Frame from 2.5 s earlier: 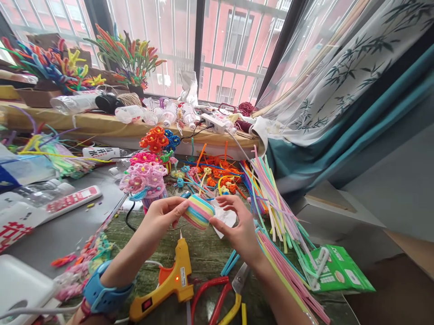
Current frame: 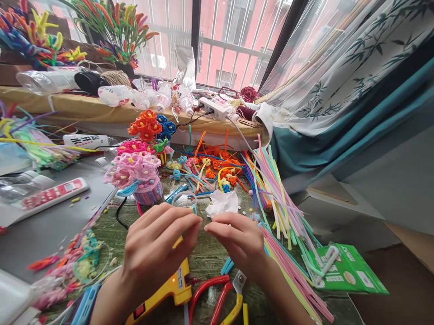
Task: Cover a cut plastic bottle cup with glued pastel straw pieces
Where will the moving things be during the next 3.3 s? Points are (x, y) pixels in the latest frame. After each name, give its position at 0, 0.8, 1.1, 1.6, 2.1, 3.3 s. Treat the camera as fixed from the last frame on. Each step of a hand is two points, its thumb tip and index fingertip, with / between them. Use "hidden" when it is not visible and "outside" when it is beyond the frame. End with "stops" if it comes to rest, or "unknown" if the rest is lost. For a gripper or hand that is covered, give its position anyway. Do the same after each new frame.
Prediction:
clear plastic cup covered with pastel straw pieces: (189, 205) (189, 212) (200, 213) (211, 217) (196, 215) (187, 213)
left hand: (197, 223)/(203, 226) (188, 212)/(188, 214) (190, 210)/(192, 214) (194, 215)/(198, 220) (187, 206)/(187, 210) (197, 242)/(184, 262)
right hand: (215, 231)/(202, 234) (203, 223)/(197, 201) (197, 223)/(202, 197) (206, 221)/(210, 196) (208, 246)/(202, 202) (269, 261)/(266, 257)

